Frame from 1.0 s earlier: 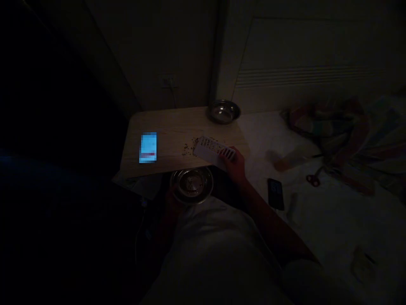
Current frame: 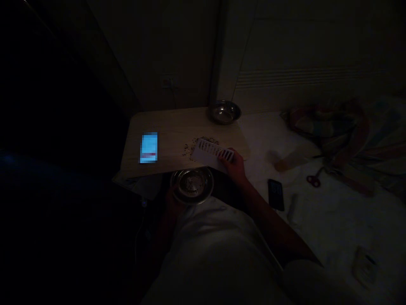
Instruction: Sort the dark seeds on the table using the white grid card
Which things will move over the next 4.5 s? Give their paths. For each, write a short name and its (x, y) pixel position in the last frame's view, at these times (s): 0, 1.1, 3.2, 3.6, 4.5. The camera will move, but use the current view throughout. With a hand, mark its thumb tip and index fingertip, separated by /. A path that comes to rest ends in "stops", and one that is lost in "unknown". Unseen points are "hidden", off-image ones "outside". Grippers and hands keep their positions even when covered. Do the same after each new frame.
white slotted grid card: (212, 154) (206, 152) (217, 148) (216, 149) (224, 153)
right hand: (220, 158)/(222, 156) (215, 155)/(216, 152) (224, 152)/(226, 150) (225, 154)/(226, 151) (232, 155)/(234, 153)

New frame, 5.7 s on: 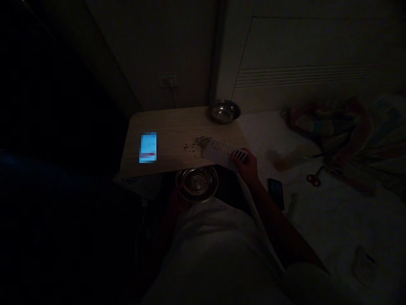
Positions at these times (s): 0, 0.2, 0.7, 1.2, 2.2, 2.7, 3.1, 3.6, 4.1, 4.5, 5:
white slotted grid card: (224, 154) (223, 153) (221, 156) (216, 160) (227, 147) (246, 137) (220, 134) (204, 139) (200, 140) (202, 139) (212, 131)
left hand: (182, 187)/(183, 180) (182, 185)/(185, 180) (183, 185)/(186, 180) (183, 184)/(186, 179) (183, 184)/(187, 179) (183, 184)/(187, 179) (184, 183)/(189, 178) (185, 182)/(190, 177) unknown
right hand: (232, 158)/(235, 156) (231, 157)/(234, 154) (229, 158)/(231, 156) (226, 162)/(228, 159) (235, 148)/(237, 147) (245, 144)/(249, 141) (223, 147)/(221, 142) (208, 147)/(206, 142) (202, 149)/(201, 145) (203, 147)/(203, 142) (216, 136)/(216, 134)

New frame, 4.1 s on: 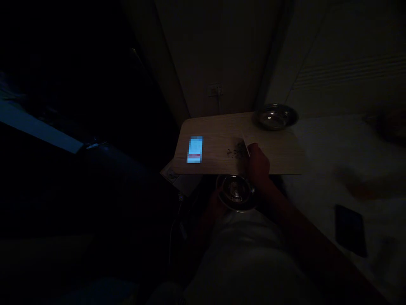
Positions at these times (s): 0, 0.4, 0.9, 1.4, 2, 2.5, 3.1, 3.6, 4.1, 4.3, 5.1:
white slotted grid card: (246, 146) (248, 145) (259, 137) (246, 142) (244, 151) (245, 153) (266, 141) (260, 143) stops
right hand: (246, 155)/(246, 151) (248, 153)/(249, 148) (265, 143)/(264, 140) (249, 144)/(249, 141) (251, 155)/(248, 150) (252, 158)/(247, 153) (270, 144)/(269, 142) (272, 148)/(270, 148) stops

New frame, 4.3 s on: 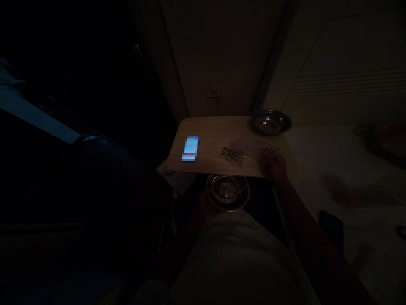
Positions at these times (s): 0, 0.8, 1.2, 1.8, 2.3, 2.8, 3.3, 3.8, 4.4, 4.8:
white slotted grid card: (256, 147) (254, 149) (256, 145) (257, 151) (260, 156) (257, 161) (256, 162) (261, 155) (259, 157) (257, 156)
right hand: (263, 153)/(263, 151) (265, 153)/(264, 152) (266, 151)/(266, 150) (268, 156)/(270, 153) (274, 157)/(275, 156) (267, 159)/(269, 158) (267, 160)/(269, 158) (272, 155)/(274, 157) (271, 157)/(272, 159) (269, 157)/(271, 159)

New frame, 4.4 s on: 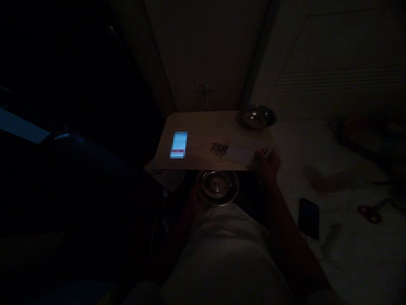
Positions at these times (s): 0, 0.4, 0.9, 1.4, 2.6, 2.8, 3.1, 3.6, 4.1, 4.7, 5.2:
white slotted grid card: (247, 152) (246, 151) (241, 152) (238, 156) (247, 156) (244, 156) (246, 150) (248, 148) (244, 147) (241, 149) (239, 150)
right hand: (258, 152)/(259, 153) (256, 152)/(258, 153) (252, 152)/(253, 151) (248, 154)/(249, 153) (258, 154)/(259, 153) (255, 154)/(256, 152) (257, 150)/(258, 151) (259, 149)/(262, 150) (254, 149)/(256, 152) (251, 151)/(253, 152) (250, 152)/(252, 151)

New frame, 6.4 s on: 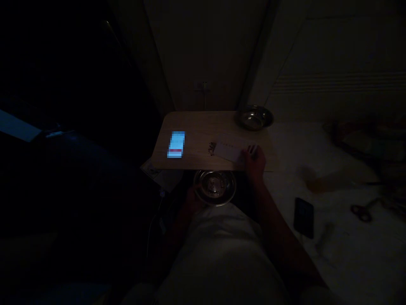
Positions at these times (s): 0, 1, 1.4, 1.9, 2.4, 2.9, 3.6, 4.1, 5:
white slotted grid card: (234, 149) (229, 149) (226, 150) (225, 154) (227, 152) (225, 155) (226, 155) (230, 154) (232, 152)
left hand: (201, 185)/(203, 181) (201, 185)/(203, 182) (200, 184)/(203, 181) (199, 184)/(201, 180) (195, 181)/(198, 176) (190, 179)/(199, 174) stops
right hand: (245, 150)/(247, 152) (238, 149)/(241, 151) (235, 151)/(237, 150) (234, 153)/(236, 151) (236, 154)/(238, 153) (235, 156)/(236, 154) (237, 156)/(238, 154) (241, 154)/(243, 154) (241, 154)/(244, 155)

